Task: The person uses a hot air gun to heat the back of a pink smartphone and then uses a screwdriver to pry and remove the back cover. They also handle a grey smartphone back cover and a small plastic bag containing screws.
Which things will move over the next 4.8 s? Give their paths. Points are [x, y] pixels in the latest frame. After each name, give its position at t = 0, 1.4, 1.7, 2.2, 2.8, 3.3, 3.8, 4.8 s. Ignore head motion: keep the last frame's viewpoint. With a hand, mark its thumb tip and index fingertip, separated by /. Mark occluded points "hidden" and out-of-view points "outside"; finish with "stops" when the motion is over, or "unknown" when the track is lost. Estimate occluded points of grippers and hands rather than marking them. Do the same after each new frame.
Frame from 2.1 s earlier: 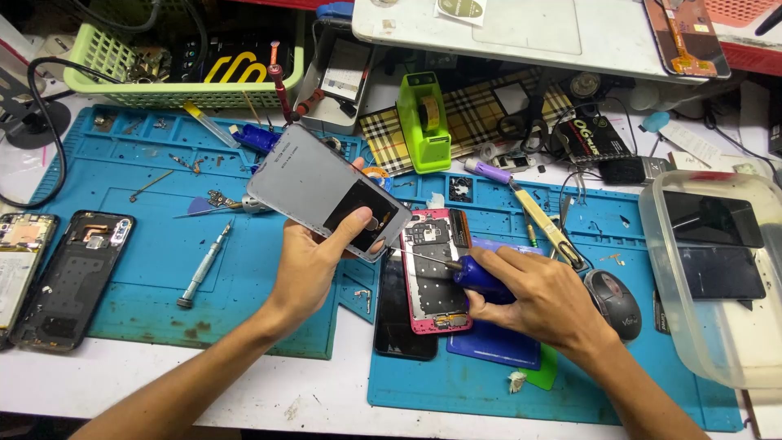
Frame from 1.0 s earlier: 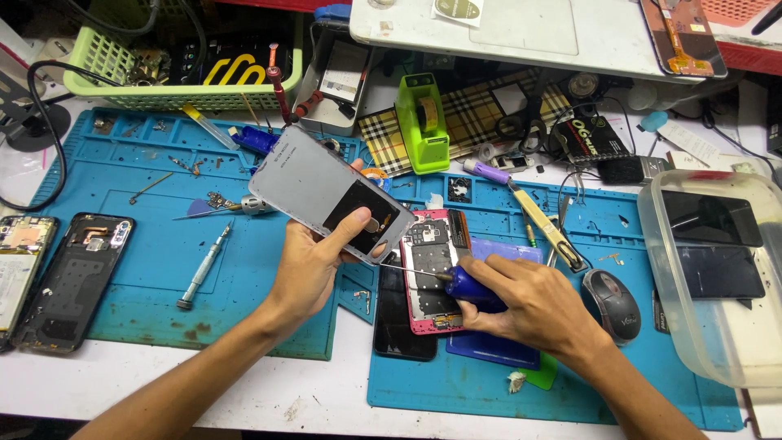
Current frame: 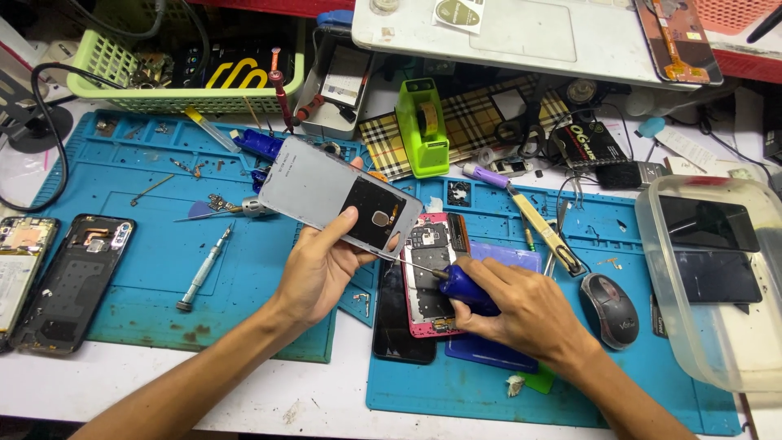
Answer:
grey phone back cover: [338, 199] [380, 257] [383, 260] [383, 263] [386, 276] [386, 280] [385, 280] [361, 193]
blue rotary tool with metal rod: [469, 288] [492, 263] [493, 264] [490, 266] [479, 279] [467, 289] [466, 291] [486, 270]
left hand: [353, 197]/[375, 190] [358, 204]/[423, 247] [370, 212]/[422, 261] [375, 215]/[422, 263] [369, 221]/[422, 267] [363, 217]/[431, 289] [364, 217]/[429, 291] [365, 204]/[369, 199]
right hand: [455, 303]/[455, 268] [475, 274]/[480, 239] [476, 275]/[482, 243] [472, 277]/[478, 244] [464, 289]/[465, 257] [454, 304]/[458, 262] [453, 307]/[456, 263] [464, 282]/[472, 245]

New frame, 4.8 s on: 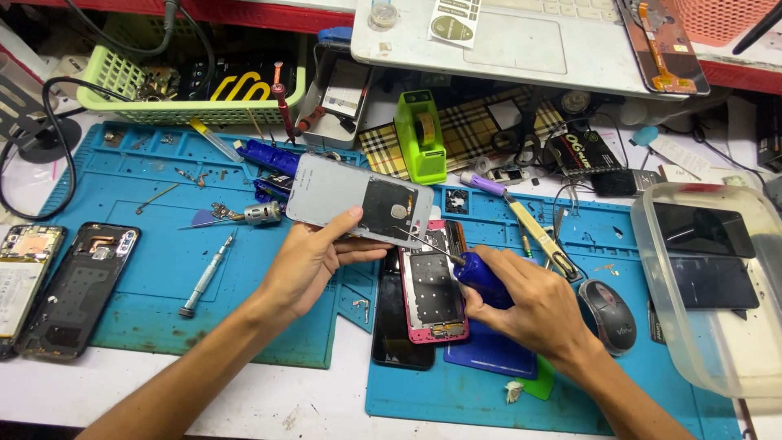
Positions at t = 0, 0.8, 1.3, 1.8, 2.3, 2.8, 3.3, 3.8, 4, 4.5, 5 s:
grey phone back cover: [359, 202] [364, 202] [371, 213] [380, 220] [372, 213] [381, 221] [343, 194] [356, 252] [334, 271] stops
blue rotary tool with metal rod: [483, 277] [482, 281] [472, 288] [469, 291] [475, 287] [469, 291] [487, 279] [484, 274] [481, 277] [469, 288] [471, 285]
left hand: [363, 213]/[367, 208] [364, 223]/[368, 205] [374, 228]/[381, 210] [381, 236]/[390, 219] [373, 227]/[384, 211] [378, 239]/[390, 222] [341, 204]/[344, 185] [344, 243]/[343, 195] [369, 238]/[394, 217] [371, 253]/[380, 258] [362, 246]/[364, 256]
right hand: [461, 289]/[469, 253] [465, 293]/[467, 262] [457, 299]/[460, 268] [453, 301]/[453, 271] [458, 297]/[460, 265] [454, 302]/[454, 271] [466, 292]/[472, 256] [464, 283]/[469, 249] [463, 289]/[466, 252] [455, 301]/[457, 266] [458, 297]/[460, 261]

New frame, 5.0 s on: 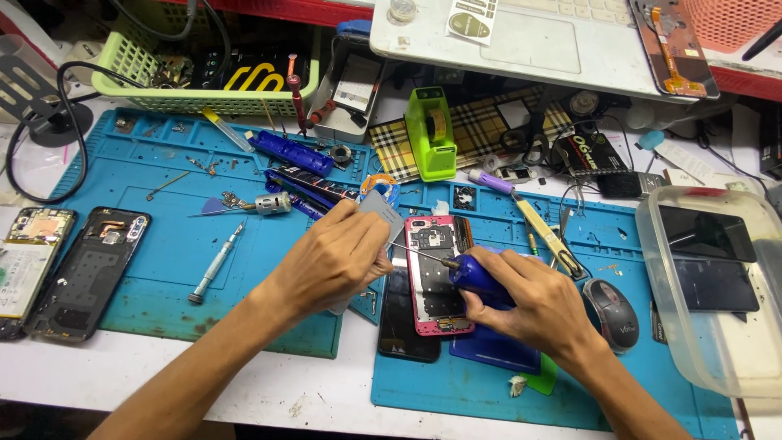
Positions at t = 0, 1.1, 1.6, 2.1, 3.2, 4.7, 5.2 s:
pink phone frame: [437, 275] [437, 275] [450, 282] [476, 272] [405, 258] [391, 256] [387, 252]
blue rotary tool with metal rod: [479, 280] [539, 232] [529, 240] [534, 235] [491, 271] [463, 320] [455, 327]
left hand: [373, 237]/[375, 248] [438, 203]/[452, 195] [440, 286]/[447, 210] [465, 248]/[452, 224] [398, 233]/[422, 228] [380, 224]/[409, 207] [368, 216]/[417, 261]
right hand: [466, 292]/[469, 256] [517, 234]/[535, 217] [510, 238]/[527, 220] [516, 236]/[533, 218] [472, 281]/[479, 248] [455, 331]/[450, 295] [449, 342]/[443, 304]

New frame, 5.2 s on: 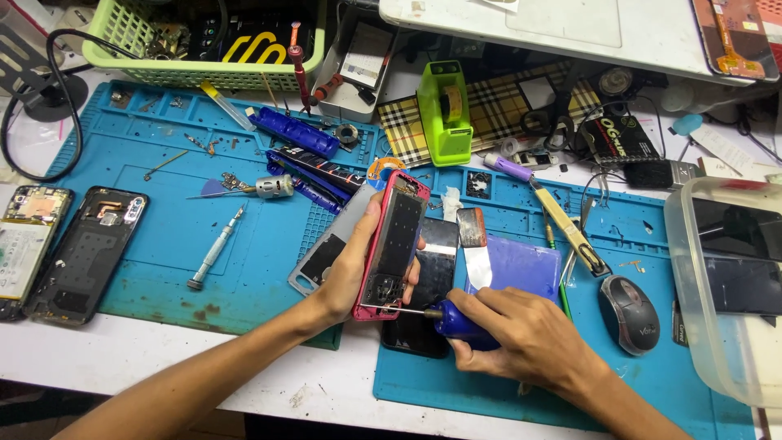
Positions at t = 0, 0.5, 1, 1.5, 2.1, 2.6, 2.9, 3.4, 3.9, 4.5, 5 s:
pink phone frame: [393, 247] [391, 242] [392, 230] [391, 195] [377, 174] [378, 177] [378, 179] [382, 182] [383, 184] [377, 188] [369, 181]
blue rotary tool with metal rod: [464, 323] [466, 323] [466, 312] [481, 291] [493, 280] [491, 282] [489, 285] [479, 292] [478, 294] [505, 273] [496, 285]
left hand: [375, 204]/[426, 253] [365, 197]/[432, 246] [357, 189]/[429, 215] [397, 223]/[389, 161] [391, 213]/[375, 142] [394, 217]/[381, 148] [393, 216]/[378, 146] [400, 222]/[384, 153] [402, 226]/[384, 158] [389, 204]/[386, 160] [387, 196]/[377, 167]
right hand: [457, 338]/[453, 299] [457, 338]/[452, 300] [454, 332]/[447, 285] [466, 303]/[468, 260] [480, 294]/[483, 246] [478, 298]/[482, 254] [475, 299]/[477, 259] [465, 304]/[469, 267] [464, 307]/[468, 268] [489, 289]/[493, 247] [480, 297]/[485, 266]

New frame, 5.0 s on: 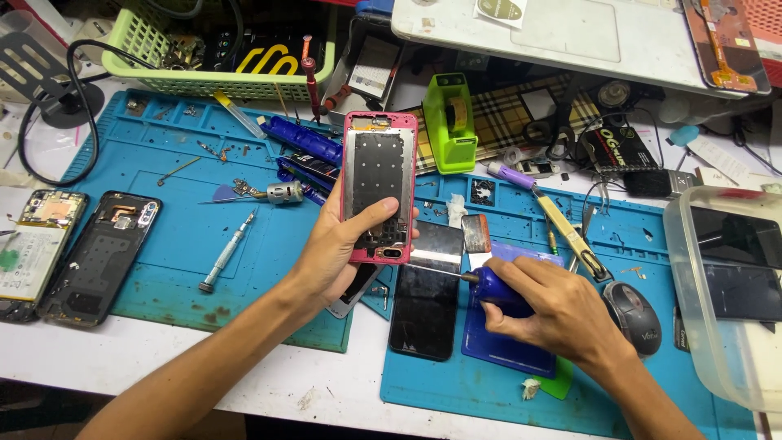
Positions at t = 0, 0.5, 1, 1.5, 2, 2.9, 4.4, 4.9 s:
pink phone frame: [379, 187] [403, 246] [398, 246] [394, 242] [394, 241] [392, 240] [377, 186] [356, 181]
blue rotary tool with metal rod: [500, 290] [530, 257] [524, 263] [522, 268] [514, 276] [506, 293] [510, 276] [501, 278]
left hand: [396, 201]/[386, 174] [423, 239]/[423, 201] [429, 232]/[426, 204] [420, 231]/[420, 204] [423, 225]/[419, 202] [421, 220]/[417, 200] [390, 209]/[390, 167] [385, 198]/[388, 161]
right hand: [485, 302]/[489, 271] [510, 265]/[517, 237] [504, 270]/[514, 241] [502, 276]/[512, 248] [494, 288]/[501, 256] [492, 306]/[488, 272] [488, 286]/[489, 254] [485, 289]/[487, 257]

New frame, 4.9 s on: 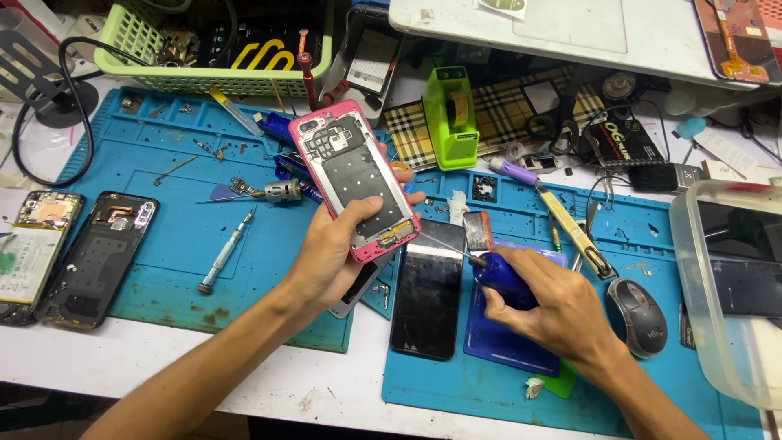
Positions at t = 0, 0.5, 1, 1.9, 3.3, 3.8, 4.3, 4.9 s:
pink phone frame: [354, 181] [355, 175] [356, 177] [352, 176] [351, 177] [353, 179] [353, 179] [391, 226]
blue rotary tool with metal rod: [503, 277] [516, 267] [511, 270] [495, 288] [493, 293] [490, 295] [495, 290] [523, 264]
left hand: [384, 198]/[387, 159] [390, 202]/[367, 136] [390, 205]/[369, 136] [385, 201]/[364, 141] [386, 202]/[355, 134] [389, 203]/[362, 139] [388, 206]/[382, 158] [411, 228]/[409, 208]
right hand: [487, 289]/[489, 256] [495, 283]/[508, 243] [493, 285]/[505, 249] [478, 304]/[485, 263] [477, 307]/[482, 268] [475, 310]/[480, 271] [479, 304]/[485, 265] [502, 272]/[506, 241]

